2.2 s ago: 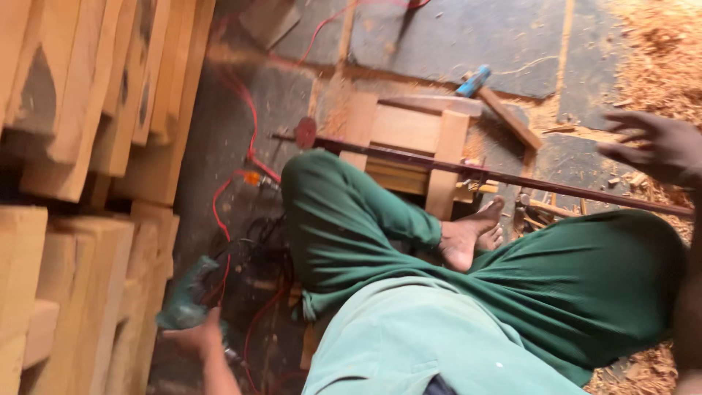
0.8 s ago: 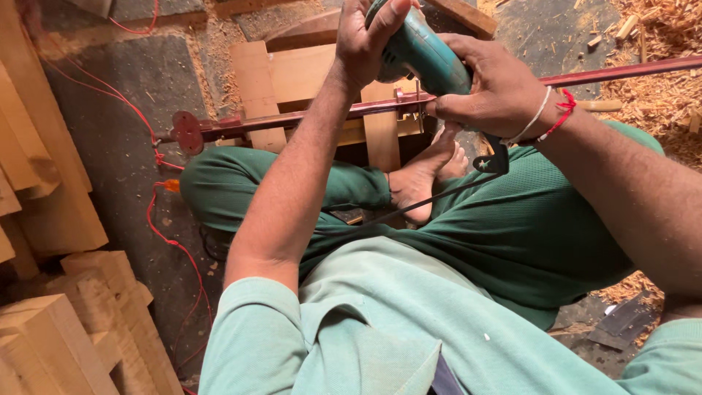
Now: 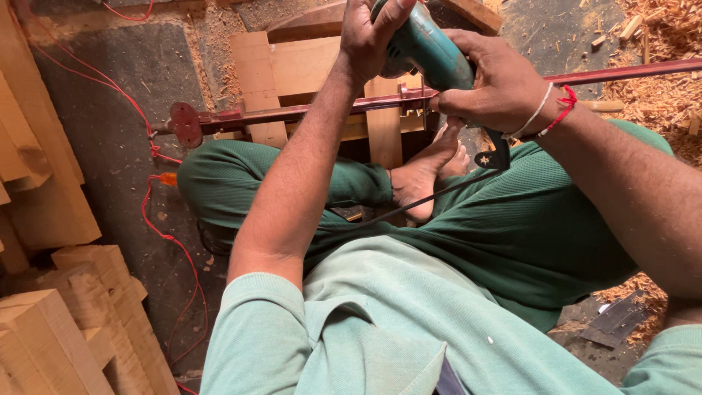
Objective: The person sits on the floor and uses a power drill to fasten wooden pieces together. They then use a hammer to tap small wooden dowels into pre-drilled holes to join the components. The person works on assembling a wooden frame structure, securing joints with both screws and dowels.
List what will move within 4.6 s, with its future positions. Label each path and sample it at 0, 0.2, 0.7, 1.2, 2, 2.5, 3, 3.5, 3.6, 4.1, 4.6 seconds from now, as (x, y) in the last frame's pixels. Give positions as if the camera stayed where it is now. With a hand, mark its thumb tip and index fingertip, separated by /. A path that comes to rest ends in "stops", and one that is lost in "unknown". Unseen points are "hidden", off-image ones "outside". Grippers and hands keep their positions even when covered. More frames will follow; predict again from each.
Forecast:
teal corded power drill: (423, 46) (425, 50) (409, 49) (412, 50) (415, 50) (419, 51) (419, 51) (421, 49) (421, 49) (415, 50) (411, 47)
left hand: (408, 10)/(405, 4) (408, 14)/(415, 8) (387, 25)/(409, 21) (390, 27)/(409, 22) (394, 26)/(409, 19) (396, 30)/(400, 20) (396, 31)/(402, 19) (397, 28)/(403, 16) (398, 27)/(404, 15) (394, 32)/(402, 18) (391, 30)/(404, 19)
right hand: (437, 103)/(423, 47) (432, 108)/(427, 48) (408, 92)/(422, 50) (415, 91)/(422, 55) (426, 89)/(430, 55) (428, 90)/(433, 58) (430, 89)/(433, 57) (430, 87)/(433, 55) (431, 87)/(436, 54) (429, 86)/(431, 50) (426, 82)/(428, 44)

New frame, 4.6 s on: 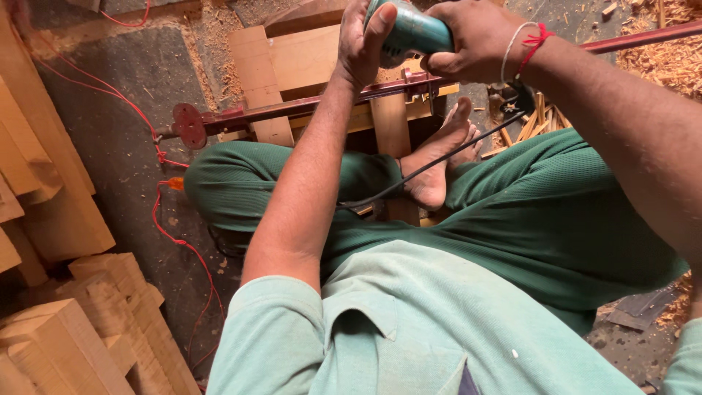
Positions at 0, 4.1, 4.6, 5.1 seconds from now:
teal corded power drill: (412, 31) (444, 14) stops
right hand: (430, 65)/(430, 26) (440, 44)/(455, 30) (444, 49)/(458, 32) (445, 50)/(454, 24)

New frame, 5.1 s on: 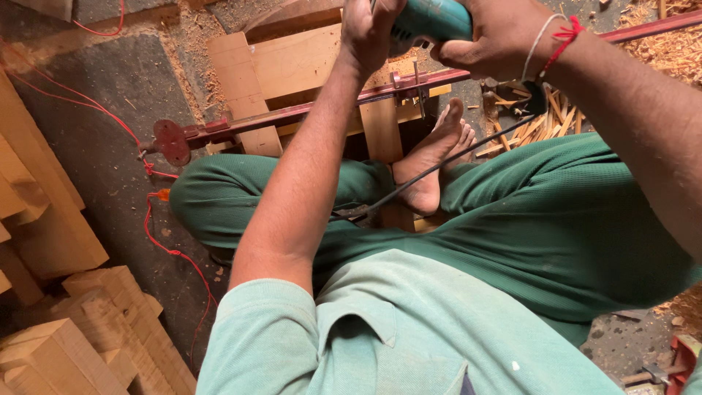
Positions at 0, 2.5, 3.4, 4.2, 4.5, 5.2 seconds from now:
teal corded power drill: (431, 19) (279, 71) (275, 50) (276, 47) (268, 53) (262, 53)
right hand: (434, 52)/(444, 23) (291, 80)/(302, 78) (286, 85)/(264, 53) (312, 84)/(298, 47) (302, 84)/(290, 52) (297, 83)/(293, 59)

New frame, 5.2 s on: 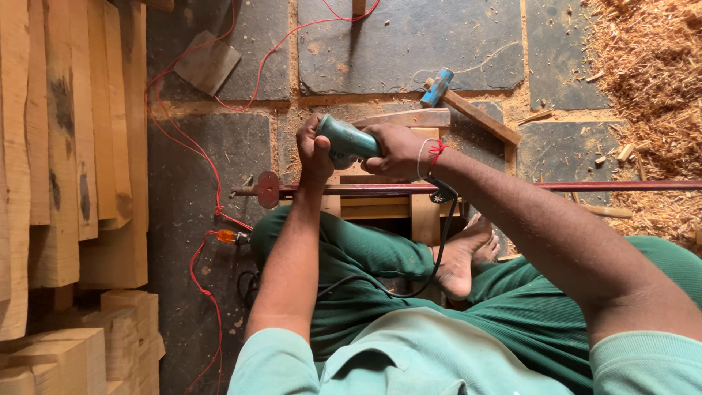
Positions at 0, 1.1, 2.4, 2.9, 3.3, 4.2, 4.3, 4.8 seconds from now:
teal corded power drill: (346, 140) (347, 148) (348, 124) stops
left hand: (321, 143)/(335, 131) (326, 152)/(338, 136) (311, 133)/(331, 109) (311, 135)/(331, 113) (311, 133)/(326, 109) (312, 128)/(317, 114) (312, 128)/(315, 115) (313, 133)/(327, 106)
right hand: (366, 166)/(366, 149) (371, 172)/(362, 145) (364, 153)/(362, 127) (362, 151)/(364, 126) (359, 149)/(361, 130) (359, 146)/(346, 119) (358, 146)/(346, 120) (360, 147)/(351, 124)

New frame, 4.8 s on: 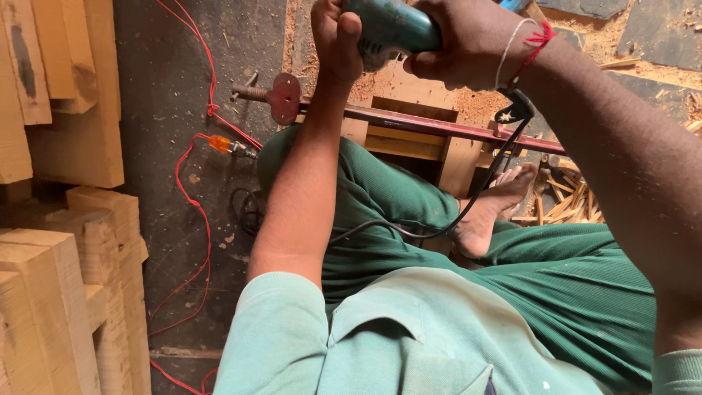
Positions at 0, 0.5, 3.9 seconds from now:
teal corded power drill: (395, 25) (377, 36) hidden
left hand: (349, 32)/outside (340, 38)/(356, 16) (266, 194)/(233, 190)
right hand: (408, 65)/(402, 30) (399, 73)/(404, 51) (614, 180)/(634, 132)

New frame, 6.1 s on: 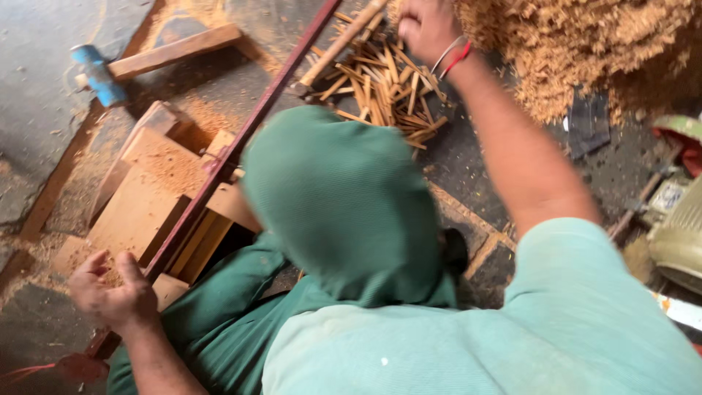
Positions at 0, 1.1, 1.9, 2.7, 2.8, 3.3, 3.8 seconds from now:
thin wooden dowel: hidden (402, 93) (411, 93) (405, 102) (405, 103) (423, 93) (423, 93)
left hand: (127, 261)/(109, 263) (163, 274)/(122, 254) stops

